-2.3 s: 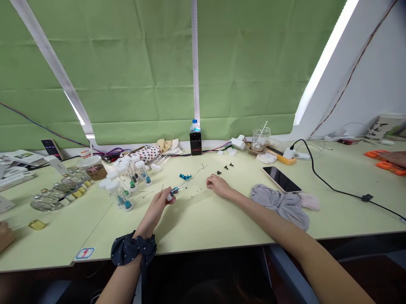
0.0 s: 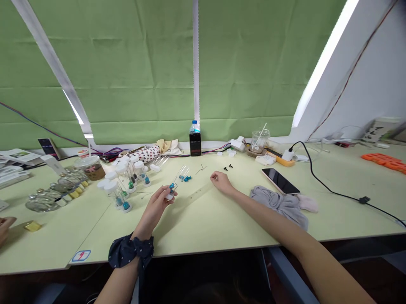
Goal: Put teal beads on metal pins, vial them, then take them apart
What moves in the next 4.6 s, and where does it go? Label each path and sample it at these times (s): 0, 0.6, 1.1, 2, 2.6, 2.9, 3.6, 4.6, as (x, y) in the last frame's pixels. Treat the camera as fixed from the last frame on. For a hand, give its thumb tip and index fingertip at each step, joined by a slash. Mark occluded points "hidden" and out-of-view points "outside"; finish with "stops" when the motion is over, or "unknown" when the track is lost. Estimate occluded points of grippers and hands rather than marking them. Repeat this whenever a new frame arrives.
clear plastic vial: (177, 181) (178, 182) (178, 182) (188, 189) (190, 194) (189, 197) (188, 196) (177, 205)
white vial cap: (232, 155) (231, 154) (232, 156) (206, 180) (205, 184) (204, 187) (204, 186) (183, 196)
teal bead with metal pins: (173, 187) (172, 190) (172, 191) (179, 192) (183, 198) (181, 200) (181, 200) (172, 212)
left hand: (170, 189)/(174, 189) (170, 189)/(173, 189) (170, 189)/(174, 189) (177, 193)/(181, 196) (183, 199)/(186, 202) (183, 199)/(186, 206) (183, 199)/(187, 205) (184, 207)/(183, 188)
right hand: (213, 179)/(211, 179) (232, 159)/(234, 153) (232, 159)/(233, 159) (203, 187)/(200, 180) (204, 189)/(198, 184) (204, 192)/(197, 185) (204, 193)/(197, 184) (180, 209)/(178, 188)

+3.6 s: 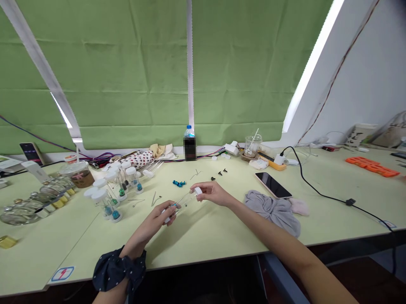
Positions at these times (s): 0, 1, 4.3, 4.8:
clear plastic vial: (182, 203) (170, 213) (121, 206) (121, 206)
white vial cap: (198, 193) (176, 204) (117, 195) (117, 195)
teal bead with metal pins: (175, 207) (165, 221) hidden (126, 214)
left hand: (177, 206)/(180, 213) (178, 216)/(177, 195) (153, 193)/(152, 180) (162, 178)/(159, 169)
right hand: (198, 200)/(191, 190) (173, 217)/(171, 195) unknown

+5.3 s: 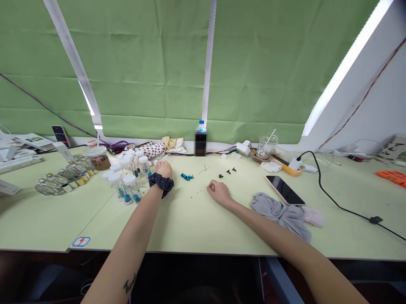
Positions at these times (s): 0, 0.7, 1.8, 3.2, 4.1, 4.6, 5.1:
teal bead: hidden (184, 175) (173, 159) (184, 171) (188, 181) stops
left hand: (170, 168)/(168, 164) (180, 178)/(186, 172) (174, 160)/(173, 160) (188, 172)/(186, 171) (192, 183)/(190, 180) stops
right hand: (210, 188)/(210, 190) (207, 183)/(204, 183) (169, 198)/(161, 190) (172, 194)/(170, 192) (204, 185)/(204, 186) (204, 189)/(201, 188) (203, 185)/(201, 186)

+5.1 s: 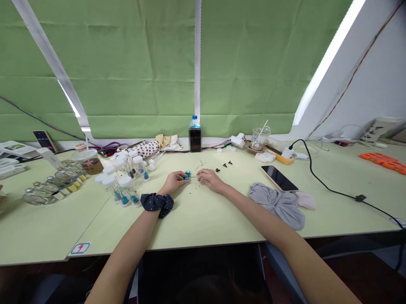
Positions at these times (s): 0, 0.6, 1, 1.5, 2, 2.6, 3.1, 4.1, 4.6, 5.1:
bunch of thin metal pins: (199, 182) (199, 183) (198, 183) (199, 183) (199, 183) hidden hidden (208, 178) (208, 178) (207, 174)
thin metal pin: (193, 177) (192, 178) (193, 178) (192, 178) (193, 176) (193, 175) (191, 172) (185, 167) stops
right hand: (201, 181)/(198, 182) (200, 181)/(198, 184) (200, 180)/(198, 183) (201, 181)/(198, 184) (200, 179)/(197, 183) (204, 176)/(197, 180) (203, 177)/(194, 178) (199, 169)/(197, 167) (198, 167)/(197, 168) (197, 187)/(192, 188)

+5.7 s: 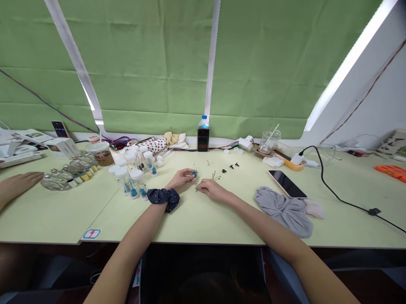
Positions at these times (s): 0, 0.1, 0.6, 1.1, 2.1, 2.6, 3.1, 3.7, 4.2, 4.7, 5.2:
left hand: (195, 177)/(196, 173) (195, 177)/(196, 173) (195, 177)/(196, 173) (196, 177)/(196, 173) (198, 181)/(197, 176) (199, 182)/(198, 177) stops
right hand: (201, 190)/(196, 192) (201, 190)/(196, 192) (201, 191)/(195, 192) (201, 191)/(194, 194) (206, 178)/(199, 177) (205, 179)/(199, 177) (205, 180)/(202, 180) (205, 178)/(204, 181) (204, 177)/(203, 181) (203, 179)/(204, 184) (205, 179)/(204, 180)

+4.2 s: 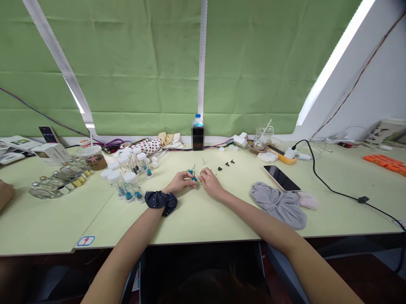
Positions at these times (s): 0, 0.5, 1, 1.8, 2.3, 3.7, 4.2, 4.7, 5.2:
right hand: (200, 177)/(199, 180) (199, 178)/(200, 183) (201, 178)/(199, 179) (199, 177)/(199, 182) (199, 180)/(197, 181) (202, 179)/(199, 181) (202, 179)/(199, 181) (201, 182)/(199, 182) (201, 186)/(200, 183)

